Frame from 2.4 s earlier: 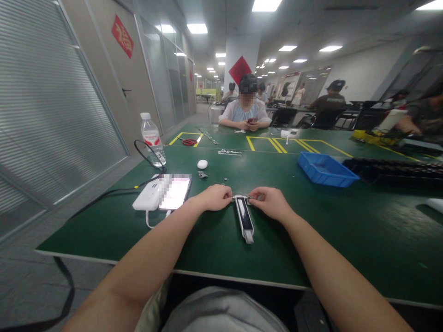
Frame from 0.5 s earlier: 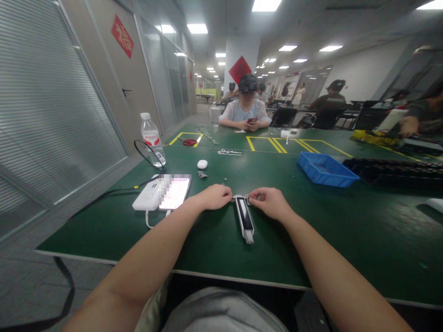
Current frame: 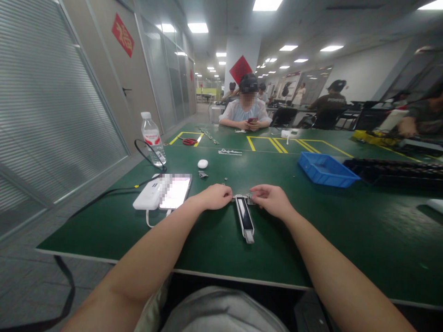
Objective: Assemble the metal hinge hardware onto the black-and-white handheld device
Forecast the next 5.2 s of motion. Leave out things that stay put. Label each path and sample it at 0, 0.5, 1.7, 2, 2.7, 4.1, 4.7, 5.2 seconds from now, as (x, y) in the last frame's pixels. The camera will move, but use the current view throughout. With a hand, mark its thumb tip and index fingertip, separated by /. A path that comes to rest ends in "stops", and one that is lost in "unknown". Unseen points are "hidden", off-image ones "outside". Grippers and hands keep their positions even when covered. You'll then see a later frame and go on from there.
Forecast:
black-and-white handheld device: (245, 218) (245, 218) (245, 217) (245, 217) (245, 218) (254, 221) (265, 220) (265, 219)
left hand: (232, 198)/(231, 201) (232, 198)/(231, 201) (232, 198)/(231, 201) (232, 198)/(231, 201) (232, 198)/(231, 201) (237, 199)/(236, 202) (244, 204)/(241, 205) (235, 199)/(235, 194)
right hand: (253, 199)/(249, 193) (252, 198)/(250, 192) (251, 198)/(251, 191) (250, 197)/(250, 192) (253, 195)/(250, 192) (242, 206)/(249, 192) (249, 205)/(250, 197) (251, 204)/(251, 195)

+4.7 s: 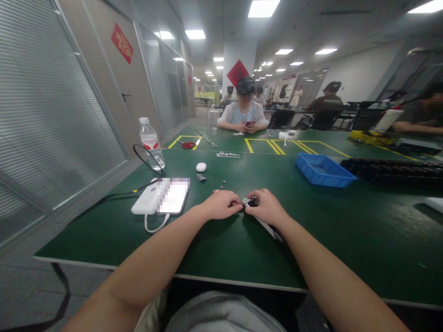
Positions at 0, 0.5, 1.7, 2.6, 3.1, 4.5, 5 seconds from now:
metal hinge plate: (201, 178) (201, 178) hidden (237, 200) (235, 191) (240, 201) (242, 202)
left hand: (241, 207)/(239, 208) (233, 201)/(233, 197) (216, 179)/(216, 178) (236, 196)/(237, 195) (232, 193)/(238, 187) (243, 203)/(238, 198) (245, 202)/(239, 200)

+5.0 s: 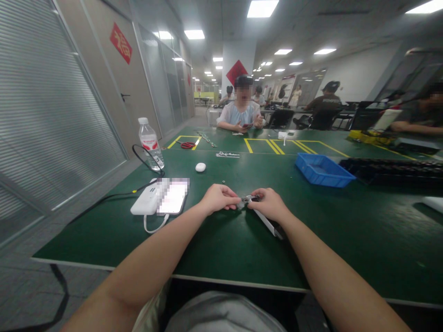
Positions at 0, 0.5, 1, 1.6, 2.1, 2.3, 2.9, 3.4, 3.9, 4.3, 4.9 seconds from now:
left hand: (244, 202)/(238, 200) (242, 204)/(240, 200) (224, 191)/(225, 183) (227, 195)/(226, 173) (229, 192)/(228, 179) (230, 192)/(231, 183) (227, 195)/(229, 196) (238, 199)/(243, 193) (243, 206)/(246, 202) (242, 205)/(243, 205) (244, 205)/(243, 205)

